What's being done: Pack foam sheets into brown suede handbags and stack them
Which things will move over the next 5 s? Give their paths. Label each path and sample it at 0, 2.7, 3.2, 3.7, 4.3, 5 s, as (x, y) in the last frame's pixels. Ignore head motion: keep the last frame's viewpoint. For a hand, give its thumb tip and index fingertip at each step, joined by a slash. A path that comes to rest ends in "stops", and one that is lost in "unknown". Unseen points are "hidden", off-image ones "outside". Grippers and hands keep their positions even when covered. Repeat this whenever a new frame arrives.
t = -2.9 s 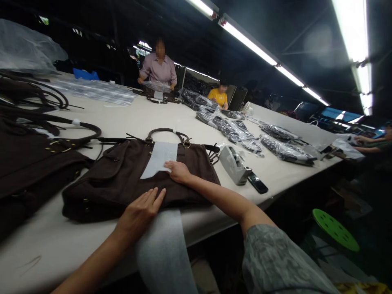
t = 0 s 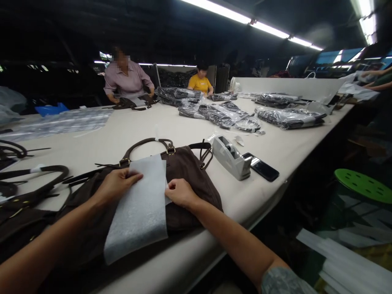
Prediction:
white foam sheet: (141, 206) hidden hidden hidden (148, 212) (151, 212)
piece of clear tape: hidden hidden (249, 157) (251, 168) (147, 167) (154, 176)
right hand: (165, 193)/(165, 194) (236, 151)/(239, 155) (252, 161)/(256, 168) (251, 172)/(251, 179) (143, 163)/(144, 164) (154, 176)/(153, 169)

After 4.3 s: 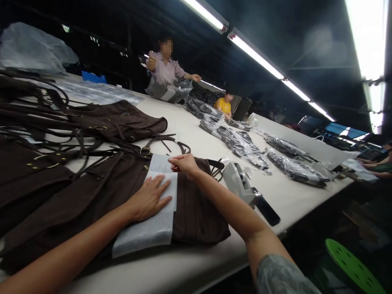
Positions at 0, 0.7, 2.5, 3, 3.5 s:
white foam sheet: (153, 208) (155, 210) hidden hidden (156, 200)
piece of clear tape: (171, 166) (167, 175) hidden hidden hidden
piece of clear tape: hidden hidden hidden (259, 191) (254, 208)
right hand: (169, 160)/(169, 162) (167, 175)/(168, 168) (250, 184)/(250, 189) (263, 191)/(263, 197) (250, 199)/(247, 203)

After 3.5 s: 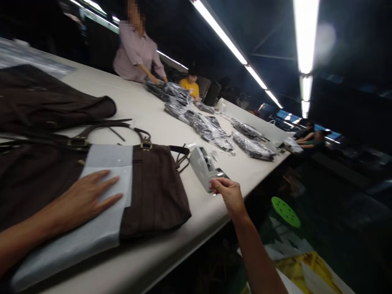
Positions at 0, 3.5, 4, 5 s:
white foam sheet: (98, 204) hidden (93, 215) (95, 216)
piece of clear tape: hidden (203, 181) (89, 172) (99, 174)
right hand: (209, 182)/(207, 186) (201, 179)/(199, 182) (87, 166)/(83, 168) (86, 176)/(101, 174)

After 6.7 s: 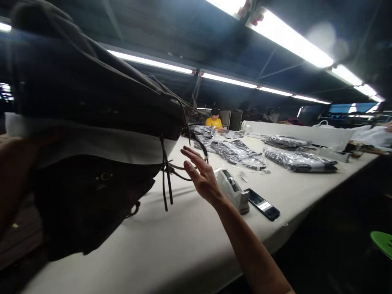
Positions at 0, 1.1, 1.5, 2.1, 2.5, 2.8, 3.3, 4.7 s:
brown suede handbag: hidden (137, 249) (137, 239) (134, 236) (111, 248) (102, 271) (136, 269) (134, 215)
white foam sheet: hidden (144, 242) (155, 228) (173, 234) (154, 237) (142, 243) (144, 246) hidden
right hand: (184, 161)/(180, 149) (221, 220)/(220, 221) (208, 235)/(203, 238) (212, 249)/(206, 249) (209, 243)/(207, 245) (200, 215)/(198, 214) (203, 208)/(197, 210) unknown

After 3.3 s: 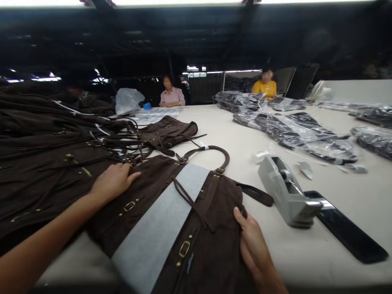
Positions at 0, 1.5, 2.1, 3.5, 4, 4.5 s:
brown suede handbag: (168, 225) (144, 187) (169, 224) (177, 207) (162, 177) (207, 110)
white foam sheet: (164, 225) hidden (178, 229) (187, 209) (166, 178) (215, 110)
left hand: (144, 174)/(137, 174) (141, 195)/(143, 197) (121, 203)/(121, 212) unknown

